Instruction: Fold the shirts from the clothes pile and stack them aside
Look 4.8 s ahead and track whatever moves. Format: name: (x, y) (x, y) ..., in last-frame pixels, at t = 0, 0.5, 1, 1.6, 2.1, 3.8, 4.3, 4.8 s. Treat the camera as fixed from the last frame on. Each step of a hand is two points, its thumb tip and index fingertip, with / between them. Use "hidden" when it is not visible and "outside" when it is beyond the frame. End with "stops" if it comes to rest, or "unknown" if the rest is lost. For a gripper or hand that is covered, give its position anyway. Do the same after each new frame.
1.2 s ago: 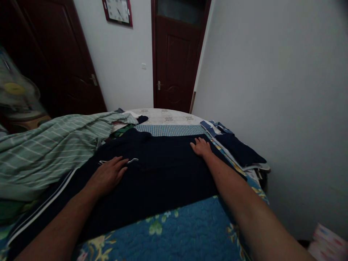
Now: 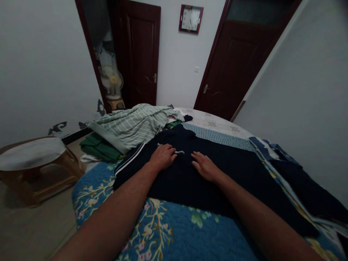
navy shirt with white-striped trim: (207, 176) (207, 176) (207, 176) (207, 176) (207, 176) (207, 172) (209, 170) (213, 169)
left hand: (177, 155)/(176, 151) (176, 155)/(176, 149) (176, 154)/(176, 148) (176, 154)/(175, 148) (176, 154)/(175, 147) (178, 129)/(175, 128) (183, 124)/(181, 123) (183, 118)/(183, 119)
right hand: (192, 163)/(190, 155) (188, 144)/(194, 140) (196, 138)/(201, 133) (213, 152)/(216, 147) (221, 144)/(224, 140) (246, 152)/(248, 149) unknown

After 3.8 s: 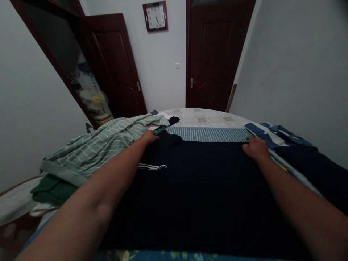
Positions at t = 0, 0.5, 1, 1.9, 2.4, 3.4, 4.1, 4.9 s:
navy shirt with white-striped trim: (196, 188) (195, 186) (194, 188) outside outside outside (205, 256) (197, 217)
left hand: (160, 138)/(157, 137) (163, 131)/(162, 130) (159, 126)/(160, 125) (131, 203)/(139, 207) (129, 216)/(141, 214) (155, 192)/(152, 176) (177, 217)/(180, 196) (180, 210)/(184, 204)

